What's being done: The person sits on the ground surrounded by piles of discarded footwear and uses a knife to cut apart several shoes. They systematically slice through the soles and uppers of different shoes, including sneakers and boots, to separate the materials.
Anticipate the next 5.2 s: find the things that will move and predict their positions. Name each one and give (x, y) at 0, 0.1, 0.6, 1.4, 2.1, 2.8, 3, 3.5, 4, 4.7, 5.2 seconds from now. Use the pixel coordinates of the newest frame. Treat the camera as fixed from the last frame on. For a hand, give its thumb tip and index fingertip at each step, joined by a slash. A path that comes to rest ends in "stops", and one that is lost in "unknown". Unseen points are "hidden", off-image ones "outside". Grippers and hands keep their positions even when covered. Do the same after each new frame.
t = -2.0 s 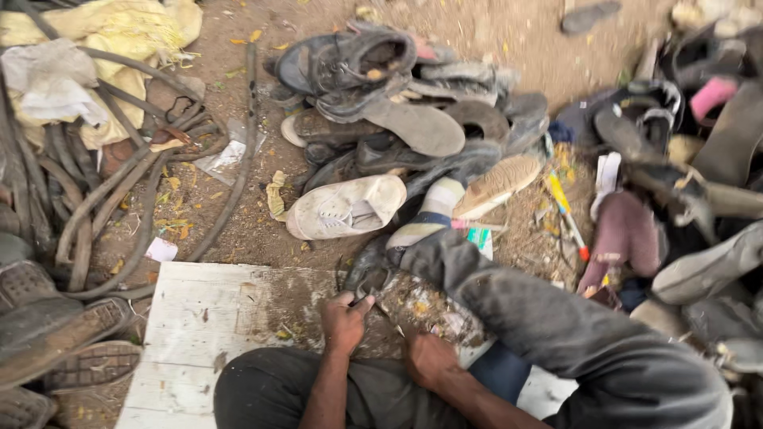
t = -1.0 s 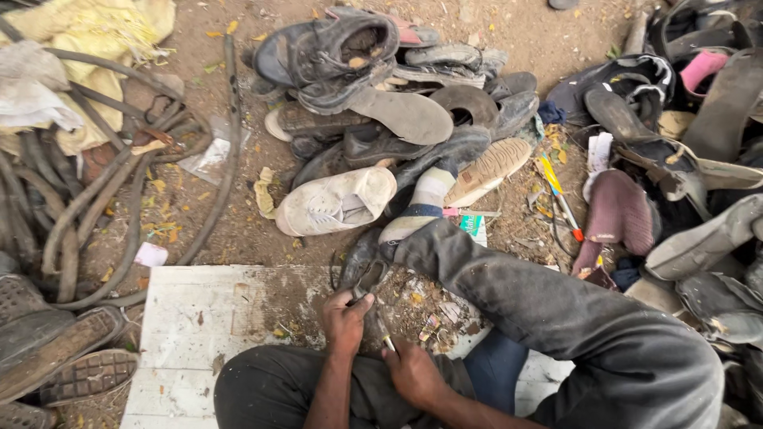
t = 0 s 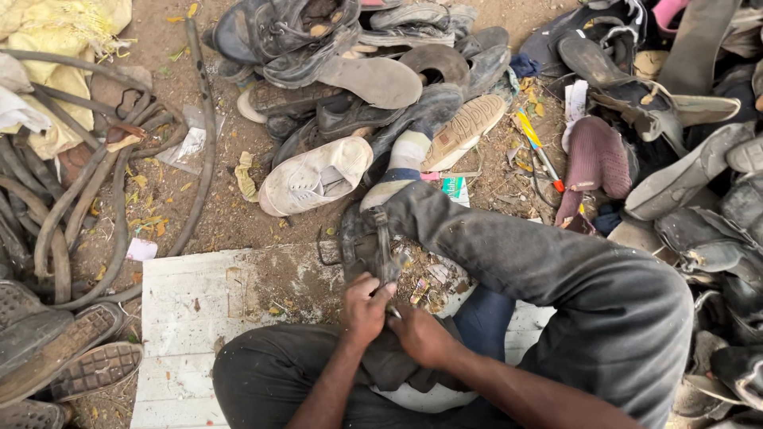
knife with yellow handle: (395, 312) (414, 325) (431, 332) (418, 326) (386, 369) (453, 349) (441, 294) (419, 313) (399, 289) (413, 326) (438, 298)
black leather shoe with worn sole: (365, 248) (370, 245) (379, 249) (381, 245) (390, 244) (346, 277) (350, 281) (350, 286) (343, 277) (347, 292) (375, 264)
left hand: (393, 283)/(384, 293) (398, 277)/(394, 285) (396, 267)/(405, 261) (411, 268)/(416, 271) (450, 272)/(440, 273) (403, 266)/(401, 257) (398, 249)/(396, 241) (392, 247)/(389, 243) (375, 243)/(377, 242) (380, 251)/(374, 248) (398, 251)/(383, 247)
right hand: (395, 326)/(398, 321) (412, 338)/(415, 333) (429, 350)/(432, 341) (422, 331)/(416, 344) (397, 344)/(396, 354) (458, 374)/(454, 375) (447, 320)/(454, 338) (408, 299)/(414, 293) (397, 305)/(403, 304) (408, 326)/(411, 318) (436, 306)/(440, 296)

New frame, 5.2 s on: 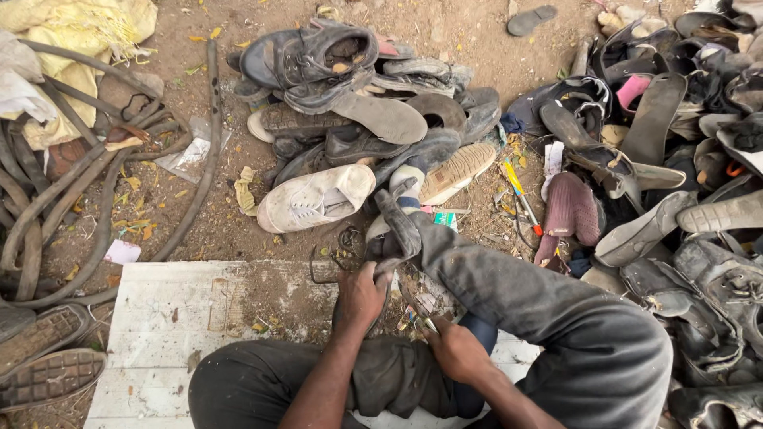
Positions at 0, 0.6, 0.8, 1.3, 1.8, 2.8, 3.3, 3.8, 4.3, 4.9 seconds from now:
knife with yellow handle: (428, 322) (404, 293) (409, 304) (398, 310) (377, 359) (409, 352) (414, 374) (446, 371) (390, 322) (392, 336)
black leather shoe with worn sole: (367, 286) (375, 287) (377, 283) (374, 284) (365, 283) (396, 283) (411, 290) (387, 295) stops
black leather shoe upper: hidden hidden hidden hidden hidden hidden hidden (336, 273) (333, 280) (320, 289)
left hand: (392, 274)/(378, 269) (383, 273)/(376, 282) (379, 271)/(377, 281) (371, 273)/(372, 282) (355, 261)/(358, 265) (400, 306)/(392, 307) (405, 295)/(404, 301) (371, 307)/(353, 300) (366, 305)/(340, 298) (358, 312)/(341, 313)
right hand: (426, 329)/(429, 321) (407, 306)/(410, 304) (404, 307)/(405, 305) (401, 329)/(406, 333) (383, 368)/(381, 366) (413, 375)/(411, 385) (402, 378)/(401, 378) (453, 400)/(449, 370) (390, 330)/(393, 320) (395, 344)/(392, 334)

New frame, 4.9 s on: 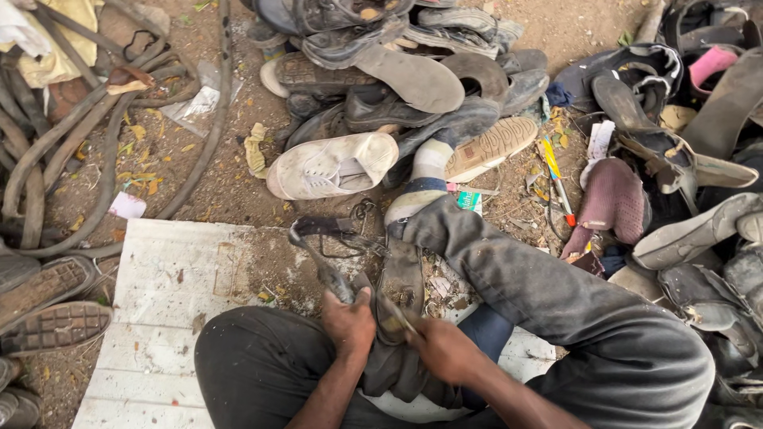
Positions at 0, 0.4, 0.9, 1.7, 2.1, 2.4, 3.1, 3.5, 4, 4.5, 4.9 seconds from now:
knife with yellow handle: (403, 322) (400, 339) (439, 366) (409, 327) (404, 303) (427, 286) (428, 289) (434, 280) (434, 296) (390, 294) (328, 258)
black leather shoe upper: (328, 265) (319, 280) (270, 314) (284, 242) hidden hidden hidden hidden hidden hidden hidden
white lace-up sneaker: (331, 166) (331, 166) (331, 166) (331, 166) (331, 166) (331, 166) (331, 166) (312, 255) (323, 248) (321, 240) (314, 232)
left hand: (367, 290)/(349, 290) (355, 304)/(339, 311) (336, 341)/(319, 339) (304, 251)/(294, 253) (636, 275)/(631, 228) (381, 277)/(364, 286) (352, 196)/(338, 189) (297, 285)/(309, 274) (336, 274)/(330, 252) (333, 274)/(325, 266) (329, 274)/(330, 272)
right hand: (406, 332)/(403, 318) (410, 371)/(406, 350) (463, 391)/(442, 354) (422, 354)/(416, 323) (436, 336)/(434, 311) (439, 319)/(438, 297) (436, 314)/(438, 293) (443, 315)/(443, 292) (447, 338)/(448, 311) (405, 322)/(407, 302) (355, 282)/(356, 266)

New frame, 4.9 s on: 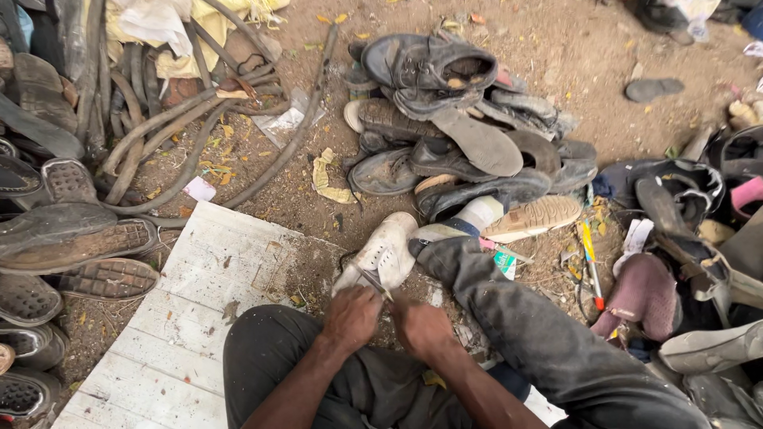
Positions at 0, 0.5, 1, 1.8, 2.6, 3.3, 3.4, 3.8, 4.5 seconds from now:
knife with yellow handle: (380, 287) (404, 323) (406, 333) (418, 369) (437, 352) (441, 363) (442, 357) (444, 341) (420, 306)
white lace-up sneaker: (378, 260) (384, 253) (395, 258) (415, 270) (422, 273) (434, 282) (440, 275) (383, 300) (364, 277)
left hand: (374, 304)/(374, 302) (375, 306)/(373, 303) (381, 304)/(377, 300) (410, 315)/(406, 318) (429, 307)/(432, 305) (460, 313)/(462, 307) (468, 329)/(467, 315) (426, 309)/(422, 306) (392, 267)/(390, 276)
right hand: (400, 316)/(402, 302) (408, 338)/(408, 321) (411, 342)/(411, 336) (416, 382)/(422, 377) (436, 382)/(443, 370) (438, 369)/(433, 371) (440, 363)/(434, 368) (443, 344)/(444, 339) (420, 320)/(424, 313)

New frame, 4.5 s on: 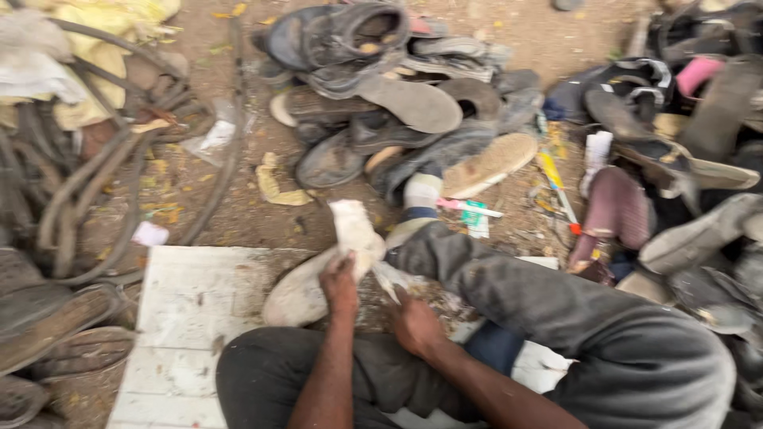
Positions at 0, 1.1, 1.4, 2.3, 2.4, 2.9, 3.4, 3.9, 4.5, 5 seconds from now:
knife with yellow handle: (389, 288) (385, 304) (373, 312) (389, 278) (393, 291) (378, 299) (373, 288) (353, 350) (381, 339) (393, 331)
white lace-up sneaker: (320, 280) (311, 289) (303, 285) (332, 283) (334, 282) (330, 286) (333, 277) (333, 272) (352, 268) (367, 274)
left hand: (351, 257)/(353, 266) (358, 262)/(359, 257) (327, 255)/(330, 250) (376, 261)/(375, 258) (368, 263)/(367, 262) (356, 267)/(356, 267) (348, 268)/(347, 270) (313, 254)/(316, 249) (363, 308)/(344, 314) (376, 302)/(362, 314)
right hand: (391, 303)/(395, 293) (382, 310)/(388, 295) (375, 327)/(377, 312) (389, 292)/(395, 282) (390, 305)/(398, 293) (377, 305)/(380, 306) (372, 328)/(377, 320) (357, 357)/(359, 352) (387, 353)/(392, 349) (394, 335)/(401, 335)

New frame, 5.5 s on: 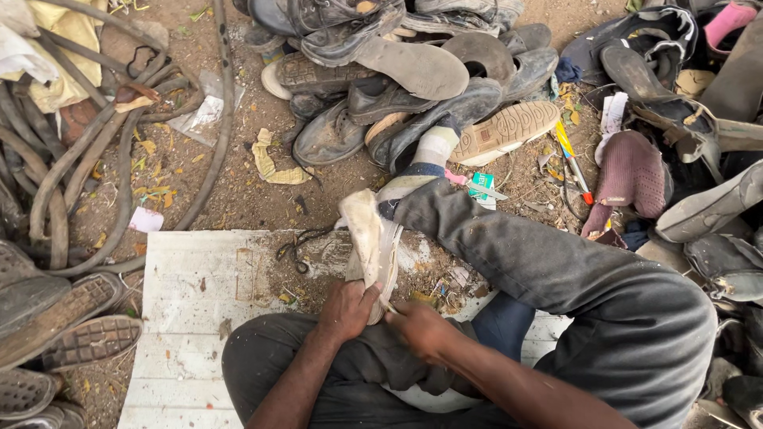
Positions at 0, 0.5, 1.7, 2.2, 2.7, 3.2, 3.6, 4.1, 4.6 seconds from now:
knife with yellow handle: (389, 306) (393, 332) (418, 329) (420, 275) (413, 282) (416, 310) (410, 312) (398, 311) (385, 237)
white lace-up sneaker: (373, 250) (375, 247) (372, 259) (366, 238) (358, 226) (367, 229) (371, 234) (364, 241) (360, 245)
left hand: (381, 284)/(370, 299) (389, 284)/(374, 298) (381, 284)/(380, 290) (386, 275)/(392, 273) (390, 269)/(393, 264) (397, 263)/(392, 258) (393, 260)/(389, 252) (364, 287)/(358, 280) (348, 223)/(329, 215)
right hand: (393, 326)/(399, 337) (386, 342)/(390, 352) (419, 338)/(426, 331) (421, 291)/(428, 290) (413, 302)/(421, 299) (413, 326)/(427, 319) (412, 335)/(421, 321) (403, 331)/(414, 319) (395, 256)/(391, 229)

